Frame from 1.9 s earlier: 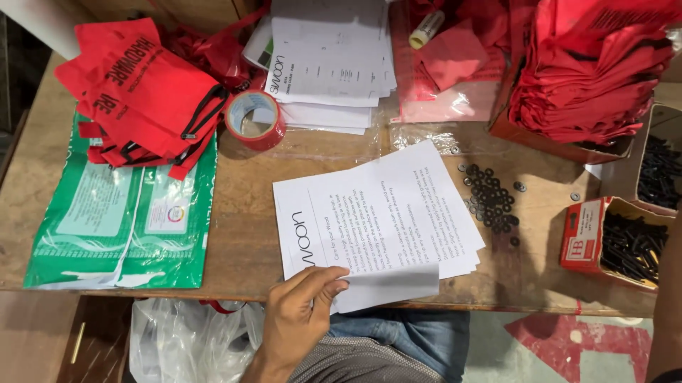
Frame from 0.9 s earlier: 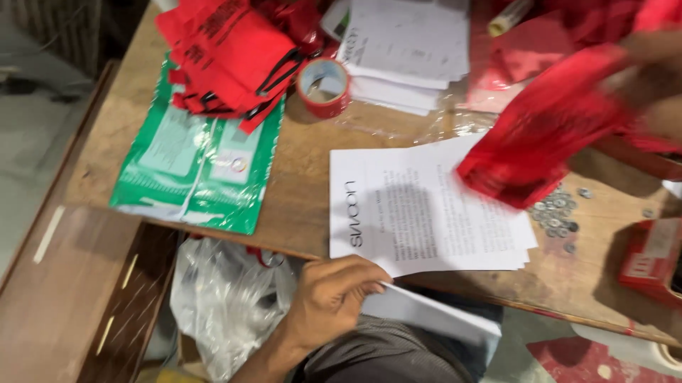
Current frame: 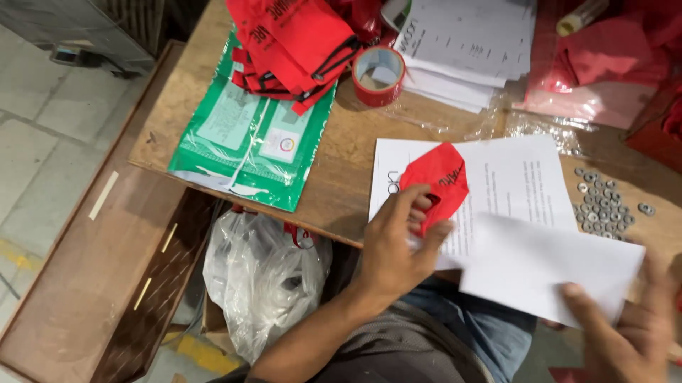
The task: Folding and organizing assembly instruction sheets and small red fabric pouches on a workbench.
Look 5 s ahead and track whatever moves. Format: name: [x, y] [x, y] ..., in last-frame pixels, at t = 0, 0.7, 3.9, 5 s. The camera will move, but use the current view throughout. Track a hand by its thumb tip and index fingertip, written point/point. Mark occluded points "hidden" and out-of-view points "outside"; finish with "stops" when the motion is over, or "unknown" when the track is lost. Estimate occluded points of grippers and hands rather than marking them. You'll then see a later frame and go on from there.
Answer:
folded white paper: [549, 271] [436, 134] [443, 186] [521, 203]
red fabric hardware pouch: [437, 186] [427, 195] [410, 167] [416, 189]
left hand: [457, 232]/[429, 193] [428, 247]/[454, 233] [444, 257]/[441, 247] [436, 231]/[432, 214]
right hand: [555, 289]/[578, 254] [444, 164]/[431, 144] [492, 220]/[488, 210] [512, 216]/[518, 208]

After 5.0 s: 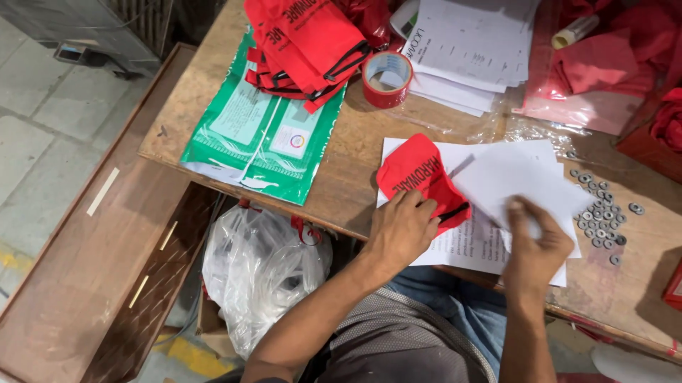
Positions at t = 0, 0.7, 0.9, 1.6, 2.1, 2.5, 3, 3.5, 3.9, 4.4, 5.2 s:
folded white paper: [520, 191] [502, 252] [503, 242] [496, 235] [495, 233] [492, 229] [496, 221] [491, 227] [493, 222] [496, 224] [468, 253]
red fabric hardware pouch: [421, 181] [427, 177] [428, 176] [437, 175] [429, 173] [420, 172] [419, 173] [420, 172] [419, 172] [423, 168] [433, 161]
left hand: [439, 221]/[436, 205] [440, 207]/[433, 204] [442, 206]/[438, 203] [447, 222]/[450, 211] [432, 220]/[446, 208] [431, 218]/[438, 215] [424, 215]/[435, 203] [426, 208]/[422, 200] [425, 216]/[428, 202] [428, 212]/[430, 199] [466, 208]/[474, 194]
right hand: [512, 206]/[517, 200] [507, 270]/[511, 247] [507, 259]/[510, 237] [504, 256]/[510, 239] [497, 249]/[507, 231] [460, 254]/[484, 228] [457, 232]/[456, 215] [438, 235]/[429, 216] [434, 231]/[429, 217] [435, 230]/[433, 218] [479, 220]/[482, 209]

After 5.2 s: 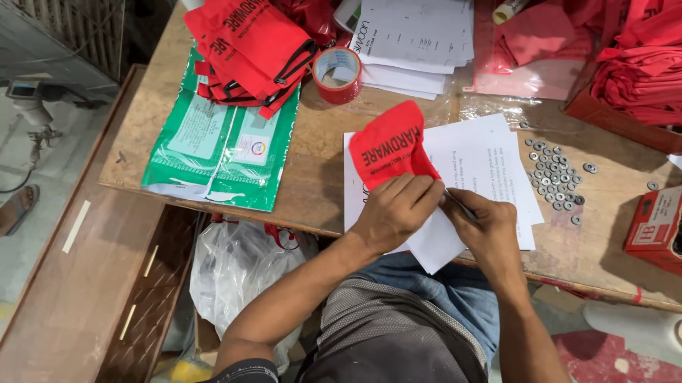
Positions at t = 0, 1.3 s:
folded white paper: [435, 236] [477, 198]
red fabric hardware pouch: [392, 151] [428, 129]
left hand: [429, 193]/[433, 178] [432, 209]/[434, 193]
right hand: [445, 204]/[447, 193] [477, 211]/[470, 205]

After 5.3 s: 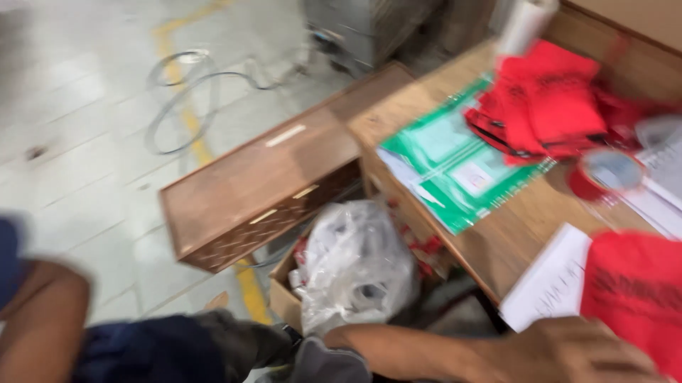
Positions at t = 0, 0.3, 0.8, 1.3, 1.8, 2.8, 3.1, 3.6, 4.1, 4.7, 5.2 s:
red fabric hardware pouch: [639, 293] [664, 324] [650, 302] [630, 302] [582, 157] [591, 124] stops
wood care text sheet: [554, 282] [554, 282] [554, 282] [554, 282] [554, 282] [620, 357] [615, 348] [607, 332] [625, 340] outside outside
assembly diagram sheet: [663, 176] [663, 176] [663, 176] [663, 176] [663, 176] [663, 176] [663, 176] [663, 176] outside [673, 310] [630, 307]
left hand: outside [591, 336]/[555, 265] [594, 336]/[605, 309] [576, 339]/[588, 298] [545, 192]/[543, 156] [544, 335]/[554, 333] [576, 324]/[592, 327] [553, 317]/[560, 315] [563, 323]/[560, 316] [554, 332]/[594, 332] [557, 352]/[582, 353]
right hand: [627, 337]/[636, 331] outside [590, 376]/[610, 379] outside/[653, 372] outside/[654, 382] outside outside outside outside [595, 378]/[606, 359] outside

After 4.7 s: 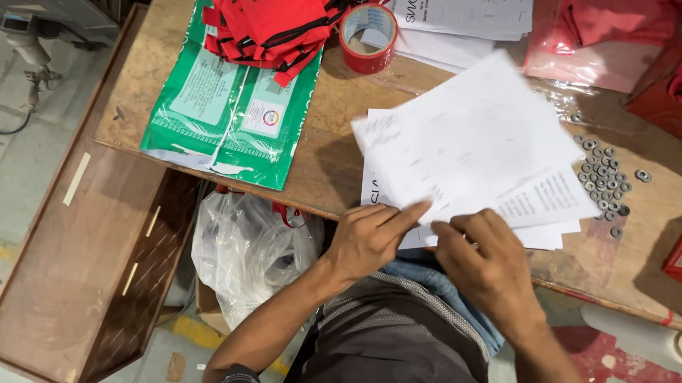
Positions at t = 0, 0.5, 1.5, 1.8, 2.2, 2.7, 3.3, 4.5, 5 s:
wood care text sheet: [527, 202] [541, 194] [433, 154] [479, 117] [428, 187] [321, 209] outside [574, 155] [543, 220]
assembly diagram sheet: [464, 144] [448, 167] [654, 210] [628, 254] [641, 188] [440, 220] [526, 193] [587, 134] [502, 167]
left hand: [399, 222]/[421, 205] [405, 242]/[420, 232] [342, 171]/[351, 152] [333, 134]/[332, 118] [397, 260]/[409, 245] [377, 271]/[383, 261] [349, 296]/[327, 233] [414, 125]/[400, 110] [375, 139]/[376, 123]
right hand: [440, 242]/[437, 223] [501, 213]/[487, 208] [590, 259]/[584, 248] [569, 302]/[564, 298] [516, 239]/[512, 226] [508, 234]/[609, 216] [590, 190]/[603, 174] [601, 154]/[613, 144] [576, 169]/[591, 144]

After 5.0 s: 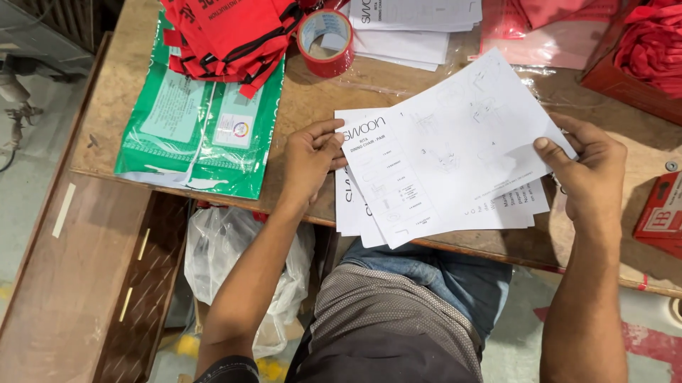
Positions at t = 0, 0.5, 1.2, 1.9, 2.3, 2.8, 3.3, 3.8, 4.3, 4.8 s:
wood care text sheet: [501, 194] [457, 181] [401, 165] [394, 178] [402, 180] [419, 194] [428, 190] [474, 158] [472, 205] [470, 195]
left hand: [343, 136]/[343, 121] [344, 139]/[344, 125] [346, 139]/[346, 123] [348, 138]/[349, 129] [348, 141]/[349, 125] [404, 150]/[420, 111] [405, 151]/[434, 117] [406, 126]/[418, 122] [406, 163]/[422, 163] [433, 195]/[426, 197]
right hand: [535, 143]/[546, 118] [545, 139]/[566, 116] [437, 223]/[396, 201] [395, 193]/[390, 153] [403, 143]/[412, 106] [427, 161]/[434, 134] [460, 199]/[485, 188] [563, 149]/[601, 111] [516, 184]/[510, 168] [566, 162]/[563, 133]

